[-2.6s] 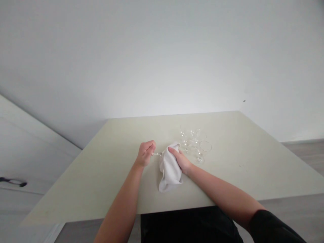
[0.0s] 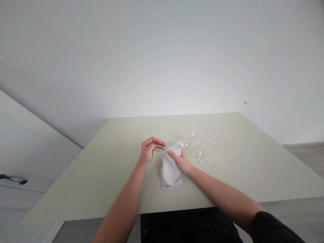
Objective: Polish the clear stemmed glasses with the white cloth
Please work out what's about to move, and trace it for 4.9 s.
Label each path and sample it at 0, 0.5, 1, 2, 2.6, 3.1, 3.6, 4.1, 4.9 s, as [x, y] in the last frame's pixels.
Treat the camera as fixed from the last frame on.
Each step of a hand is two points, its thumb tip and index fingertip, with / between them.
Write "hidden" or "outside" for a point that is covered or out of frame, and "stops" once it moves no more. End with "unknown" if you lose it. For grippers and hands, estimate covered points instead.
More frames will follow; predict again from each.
left hand: [157, 144]/[160, 144] [156, 144]/[156, 142] [153, 143]/[154, 141] [153, 142]/[153, 141] [157, 144]/[158, 145] [158, 145]/[159, 146] stops

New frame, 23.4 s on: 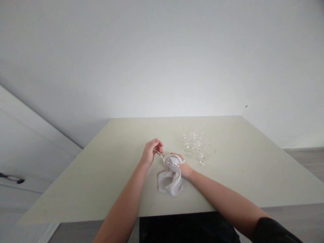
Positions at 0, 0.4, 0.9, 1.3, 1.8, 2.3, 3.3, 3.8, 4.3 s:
white cloth: [172, 177] [172, 177] [172, 177] [172, 177] [172, 177] [172, 177] [172, 176] [173, 176] [172, 168]

